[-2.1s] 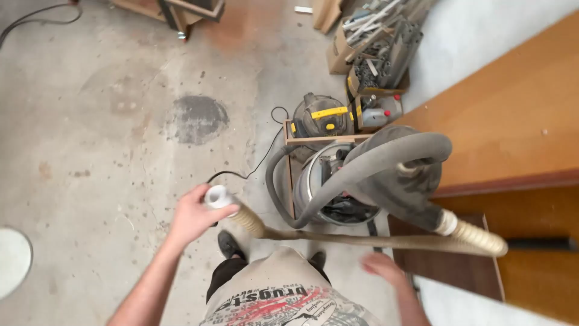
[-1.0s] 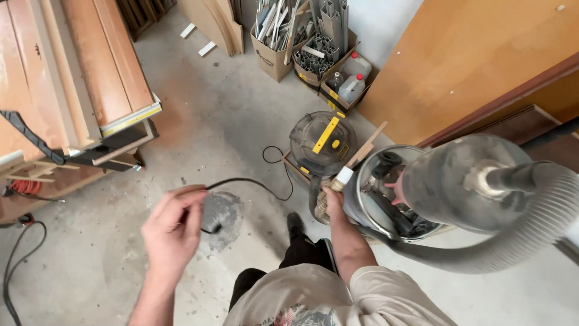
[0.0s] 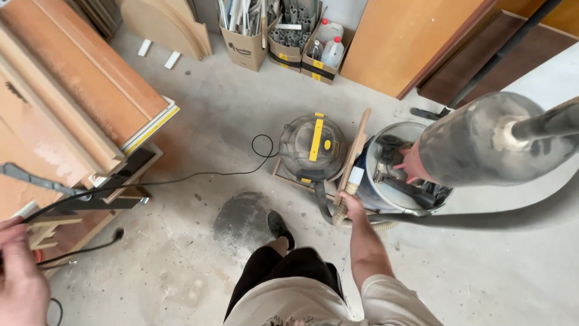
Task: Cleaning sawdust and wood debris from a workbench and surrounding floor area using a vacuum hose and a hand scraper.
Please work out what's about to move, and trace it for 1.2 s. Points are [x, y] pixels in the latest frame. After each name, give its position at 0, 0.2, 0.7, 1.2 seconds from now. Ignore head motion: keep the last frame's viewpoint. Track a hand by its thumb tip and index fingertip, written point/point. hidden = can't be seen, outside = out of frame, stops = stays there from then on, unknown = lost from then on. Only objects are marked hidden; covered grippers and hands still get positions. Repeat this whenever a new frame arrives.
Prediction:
shop vacuum with cyclone separator on a wooden cart: [375, 163] [358, 190] [319, 246] [292, 295]
beige ribbed vacuum hose: [342, 213] [322, 244] [289, 314] outside
black vacuum power cord: [176, 179] [165, 257] outside outside
left hand: [14, 233]/[20, 220] outside/[12, 324] outside outside
right hand: [337, 192]/[341, 193] [319, 221]/[323, 219] [282, 287]/[286, 282] outside

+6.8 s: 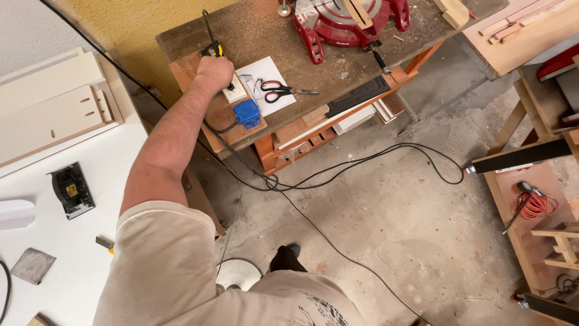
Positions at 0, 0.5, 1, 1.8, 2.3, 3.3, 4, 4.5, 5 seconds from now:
black vacuum power cord: [335, 249] [339, 253] [311, 237] stops
left hand: [221, 74]/[224, 78] [244, 88]/[241, 89] unknown

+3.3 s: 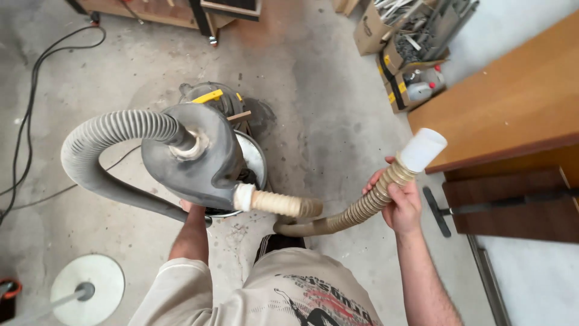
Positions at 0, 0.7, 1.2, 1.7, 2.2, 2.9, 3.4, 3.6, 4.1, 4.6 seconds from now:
shop vacuum with cyclone separator on a wooden cart: [208, 149] [208, 149] [208, 149] [208, 149] [208, 149] [223, 154] [219, 153] [207, 162] [166, 178] [152, 182]
beige ribbed vacuum hose: [330, 225] [398, 157] [406, 128] [371, 65] [319, 48] [271, 61] [245, 60] [229, 58] [177, 55] [167, 102]
black crevice nozzle: [207, 220] [277, 279] [345, 74] outside outside outside outside outside outside [65, 94]
left hand: [207, 184]/[198, 190] [300, 225]/[282, 236] [370, 54]/[360, 62] outside [259, 25]/[253, 38] [242, 111]/[245, 118] [235, 121]/[237, 119] [217, 130]/[218, 129] [166, 142]/[170, 151] [87, 50]/[98, 77]
right hand: [388, 185]/[386, 161] [434, 124]/[419, 119] [415, 78]/[403, 61] [364, 13]/[359, 9] outside outside outside outside outside [114, 74]/[113, 81]

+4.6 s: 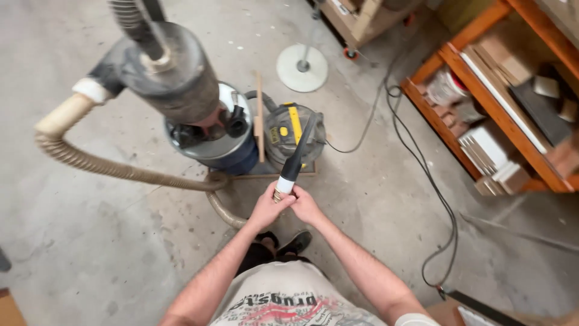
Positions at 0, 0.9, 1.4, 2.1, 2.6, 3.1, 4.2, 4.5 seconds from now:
beige ribbed vacuum hose: [204, 186] [176, 179] [221, 206] [211, 295] outside outside outside outside
black crevice nozzle: [299, 152] [171, 257] outside outside outside outside outside outside
left hand: [295, 198]/[285, 182] [217, 227]/[203, 239] [253, 303]/[251, 308] outside outside outside outside outside
right hand: [281, 195]/[283, 190] [283, 140]/[283, 128] [280, 208]/[279, 206] outside outside outside outside outside

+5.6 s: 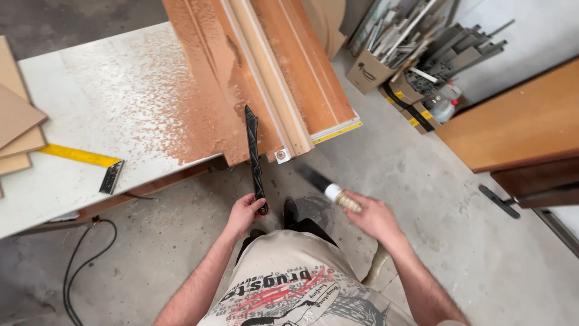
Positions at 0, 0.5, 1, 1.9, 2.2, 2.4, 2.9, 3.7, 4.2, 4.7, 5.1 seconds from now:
beige ribbed vacuum hose: [376, 264] [357, 256] [343, 245] [349, 260] [345, 254] [347, 241] [360, 235] [369, 144] [338, 90] [330, 84] [358, 130]
black crevice nozzle: [313, 177] [288, 164] [282, 162] [272, 168] [285, 167] [283, 161] [311, 135] [298, 50] outside outside [303, 51]
black plastic push stick (scraper): [254, 156] [242, 160] [237, 163] [234, 167] [234, 169] [239, 167] [239, 162] [258, 98] [243, 88] [246, 78] [253, 82]
left hand: [264, 200]/[265, 201] [257, 203]/[258, 205] [255, 205]/[256, 205] [253, 208]/[254, 209] [253, 207]/[254, 208] [256, 208]/[257, 209] [257, 204]/[258, 205] [274, 145]/[275, 149] [271, 136]/[275, 139] [276, 129]/[280, 132] [273, 133]/[276, 137]
right hand: [344, 209]/[343, 191] [312, 197]/[312, 180] [306, 194]/[305, 176] [295, 202]/[294, 184] [307, 194]/[306, 178] [303, 184]/[301, 173] [339, 178]/[341, 159] [322, 77]/[319, 67] outside outside [327, 80]/[324, 67]

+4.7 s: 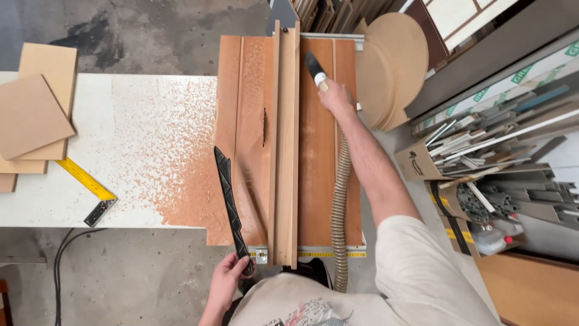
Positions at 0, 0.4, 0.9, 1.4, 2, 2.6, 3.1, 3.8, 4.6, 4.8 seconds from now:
beige ribbed vacuum hose: [339, 213] [335, 300] outside outside [358, 213] [349, 247] outside outside [218, 323] [216, 310]
black crevice nozzle: [313, 65] [315, 182] [336, 282] [339, 197] [341, 60] [326, 123] [294, 228] [202, 279] [202, 265] [200, 256]
black plastic push stick (scraper): [230, 206] [237, 208] [248, 229] [239, 226] [247, 212] [230, 205] [184, 209] [124, 238] [117, 233] [119, 232]
left hand: [246, 259]/[250, 263] [241, 263]/[243, 266] [242, 282]/[243, 283] [238, 280]/[240, 281] [257, 266]/[259, 270] [245, 255]/[248, 258] [193, 264]/[196, 265] [123, 296]/[129, 293] [120, 291]/[125, 288] [120, 290]/[127, 286]
right hand: [321, 94]/[325, 86] [326, 226]/[332, 206] outside/[349, 323] [347, 239]/[354, 222] [342, 85]/[349, 81] [340, 161]/[346, 147] [303, 299]/[316, 276] outside/[225, 318] outside/[224, 303] [207, 316]/[222, 293]

